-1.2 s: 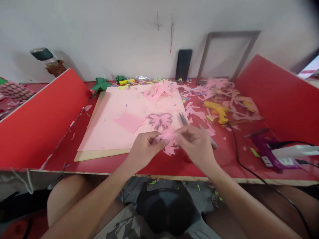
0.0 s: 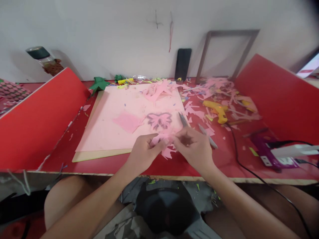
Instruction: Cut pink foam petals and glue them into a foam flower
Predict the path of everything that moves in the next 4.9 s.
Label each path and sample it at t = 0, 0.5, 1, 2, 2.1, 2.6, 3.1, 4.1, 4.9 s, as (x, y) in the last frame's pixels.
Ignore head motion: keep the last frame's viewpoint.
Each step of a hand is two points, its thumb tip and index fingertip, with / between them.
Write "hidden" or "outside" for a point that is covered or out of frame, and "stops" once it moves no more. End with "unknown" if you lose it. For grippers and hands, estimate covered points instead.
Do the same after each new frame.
jagged pink foam piece: (166, 142) (167, 143) (169, 146) (169, 143) (168, 143) (170, 145) (170, 133) (181, 136) (179, 135)
scissors with red and yellow handles: (185, 122) (185, 122) (185, 122) (185, 122) (185, 122) (185, 122) (188, 130) (215, 119) (210, 125)
left hand: (170, 141)/(157, 150) (171, 141)/(162, 152) (174, 145)/(169, 145) (171, 143)/(164, 154) (171, 142)/(165, 153) (169, 140)/(164, 148) (164, 125)/(162, 131) (177, 129)/(174, 130) (182, 129)/(177, 137)
right hand: (173, 137)/(178, 142) (173, 137)/(175, 143) (176, 137)/(178, 147) (173, 139)/(177, 147) (172, 139)/(177, 147) (177, 137)/(176, 139) (192, 140)/(190, 128) (192, 126)/(198, 118) (191, 132)/(193, 126)

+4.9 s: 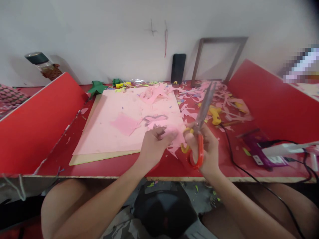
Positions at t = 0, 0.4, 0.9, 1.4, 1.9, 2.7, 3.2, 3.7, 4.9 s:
jagged pink foam piece: (174, 137) (158, 125) (160, 130) (160, 130) (160, 130) (159, 129) (157, 128) (175, 148) (158, 127)
scissors with red and yellow handles: (197, 127) (186, 140) (181, 145) (181, 145) (181, 146) (180, 146) (179, 143) (191, 135) (188, 144)
left hand: (177, 131)/(172, 138) (163, 119)/(159, 131) (164, 122)/(158, 135) (165, 124)/(158, 136) (164, 125)/(158, 137) (164, 124)/(159, 137) (161, 122)/(158, 131) (176, 150)/(175, 156) (162, 123)/(161, 128)
right hand: (184, 134)/(187, 129) (179, 152)/(179, 140) (174, 154)/(172, 150) (176, 155)/(171, 149) (176, 156)/(171, 152) (174, 156)/(176, 160) (175, 160)/(174, 150) (173, 147)/(180, 140) (183, 151)/(182, 152)

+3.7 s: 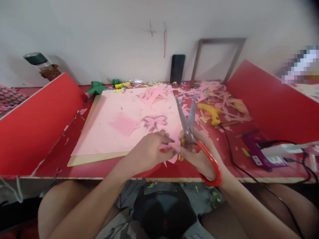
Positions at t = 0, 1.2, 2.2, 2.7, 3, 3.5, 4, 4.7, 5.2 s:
jagged pink foam piece: (174, 149) (157, 127) (159, 131) (159, 130) (160, 130) (154, 125) (170, 132) (171, 136) (171, 135)
scissors with red and yellow handles: (189, 136) (188, 145) (182, 148) (183, 148) (182, 147) (191, 140) (195, 130) (195, 131) (194, 133)
left hand: (175, 151)/(174, 157) (161, 124)/(160, 129) (166, 127)/(165, 137) (165, 128)/(162, 140) (164, 128)/(162, 138) (158, 119)/(158, 128) (177, 131)/(174, 137) stops
right hand: (172, 148)/(179, 141) (182, 151)/(181, 153) (175, 153)/(179, 160) (174, 155)/(179, 160) (174, 154)/(178, 158) (178, 147)/(182, 145) (174, 135)/(183, 131) (176, 140)/(184, 132) (172, 141)/(183, 136)

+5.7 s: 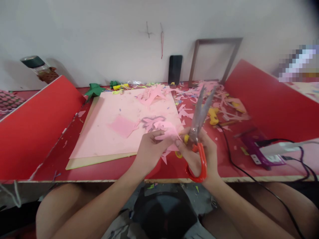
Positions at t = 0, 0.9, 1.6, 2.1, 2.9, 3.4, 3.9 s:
jagged pink foam piece: (169, 135) (154, 136) (154, 136) (153, 136) (165, 143) (169, 146) (174, 149)
scissors with red and yellow handles: (194, 135) (185, 150) (185, 153) (184, 153) (190, 133) (188, 137) (190, 133)
left hand: (176, 135)/(170, 142) (162, 131)/(157, 137) (162, 137)/(161, 141) (160, 138)/(160, 142) (172, 134)/(164, 142) (175, 138)/(174, 141) (172, 145)/(169, 150)
right hand: (171, 141)/(181, 138) (178, 157)/(178, 158) (179, 160)/(179, 164) (178, 159)/(179, 164) (172, 141)/(179, 136) (176, 142)/(179, 140) (178, 142)/(179, 136)

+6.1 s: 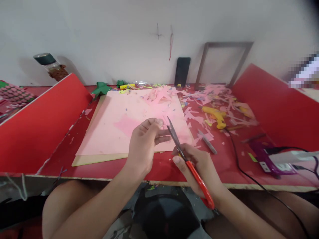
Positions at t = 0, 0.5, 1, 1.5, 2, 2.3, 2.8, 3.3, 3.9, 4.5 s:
jagged pink foam piece: (167, 124) (169, 127) (169, 127) (169, 126) (169, 126) (167, 124) (172, 131) (174, 132) stops
scissors with red and yellow handles: (181, 152) (182, 150) (182, 150) (181, 149) (180, 150) (179, 149) (188, 151) (190, 153) stops
left hand: (166, 120)/(160, 128) (169, 124)/(163, 131) (169, 124)/(164, 131) (168, 125)/(163, 132) (168, 125)/(162, 132) (167, 123)/(160, 130) (172, 134)/(165, 137) (171, 135)/(166, 139) (172, 137)/(165, 139) (174, 135)/(167, 139)
right hand: (171, 160)/(175, 159) (172, 157)/(176, 160) (173, 156)/(177, 160) (173, 156)/(174, 158) (172, 155)/(176, 159) (171, 165)/(174, 159) (181, 161)/(185, 165) (184, 161)/(188, 167) (185, 162)/(187, 167) (183, 160)/(184, 165)

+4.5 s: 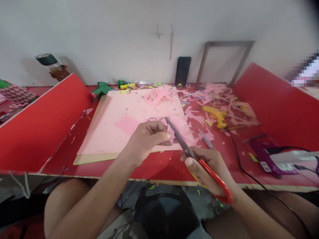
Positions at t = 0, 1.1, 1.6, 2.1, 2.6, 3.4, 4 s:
jagged pink foam piece: (175, 132) (189, 145) (189, 145) (185, 144) (200, 94) hidden hidden
scissors with red and yellow handles: (189, 153) (191, 115) (180, 111) stops
left hand: (173, 135)/(167, 138) (145, 118)/(139, 123) (140, 118)/(135, 124) (142, 119)/(136, 124) (143, 122)/(136, 126) (149, 119)/(149, 122) (154, 113)/(155, 111)
right hand: (183, 160)/(184, 165) (195, 120)/(193, 118) (182, 116)/(182, 115) (187, 147)/(184, 147) (193, 99)/(199, 88) (178, 129)/(174, 129) (171, 140)/(169, 137)

